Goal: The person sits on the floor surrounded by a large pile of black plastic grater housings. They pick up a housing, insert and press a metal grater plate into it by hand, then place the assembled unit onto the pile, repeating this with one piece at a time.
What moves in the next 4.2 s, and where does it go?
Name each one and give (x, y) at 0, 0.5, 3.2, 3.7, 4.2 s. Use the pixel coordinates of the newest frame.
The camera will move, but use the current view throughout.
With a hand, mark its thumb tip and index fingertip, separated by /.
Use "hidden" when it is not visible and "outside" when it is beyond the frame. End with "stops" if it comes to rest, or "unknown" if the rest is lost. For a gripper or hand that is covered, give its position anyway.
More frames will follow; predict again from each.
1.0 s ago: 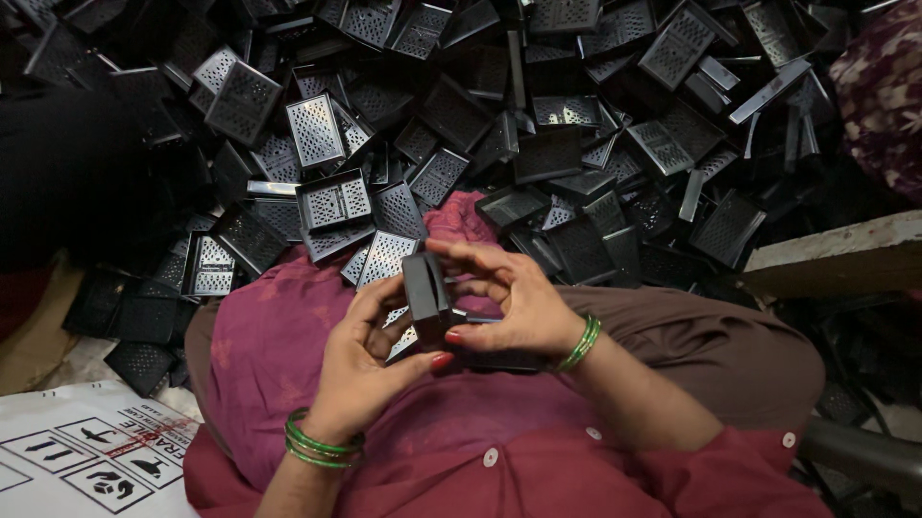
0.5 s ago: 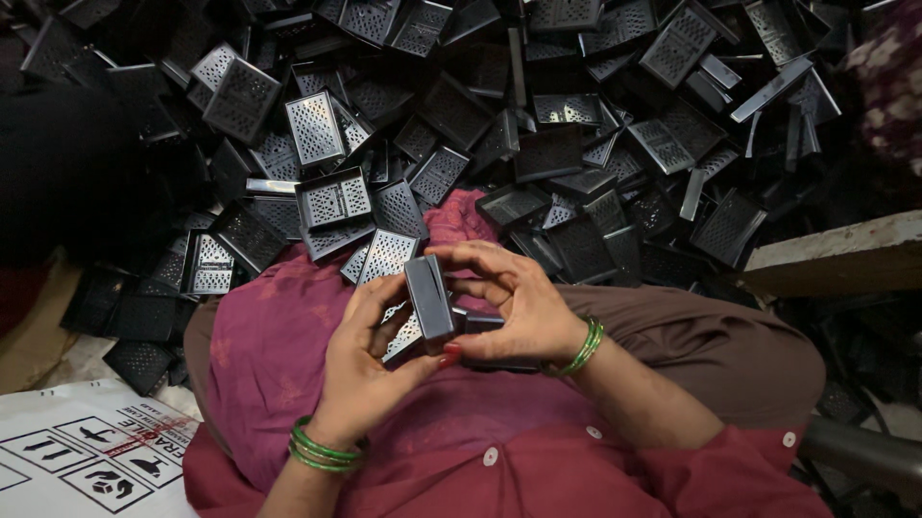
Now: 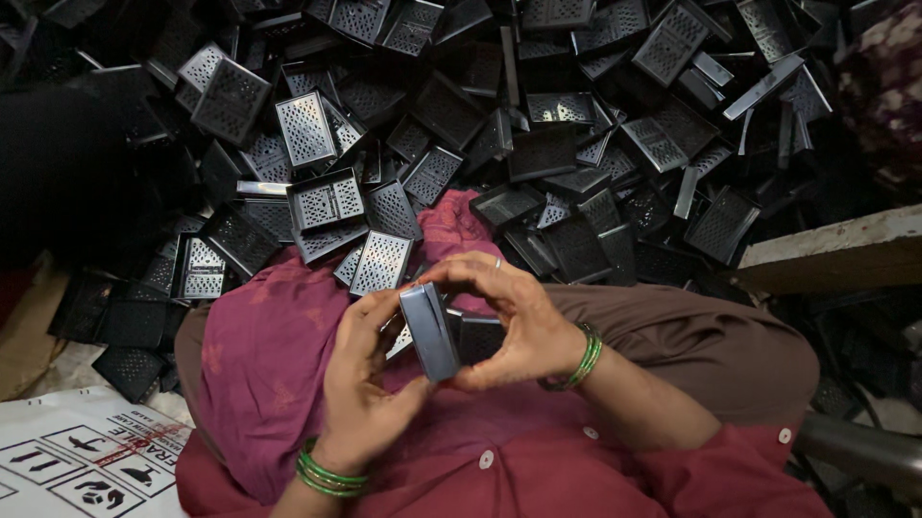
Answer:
black plastic grater box: (429, 331) (440, 294) hidden hidden hidden
black grater with shiny perforated plate: (305, 129) (305, 129) (286, 92) (287, 112) hidden
left hand: (428, 375)/(396, 292) (437, 341)/(417, 258) (379, 158)/(305, 122) (376, 156)/(298, 120) (366, 166)/(300, 133)
right hand: (452, 379)/(435, 281) (456, 349)/(446, 248) unknown

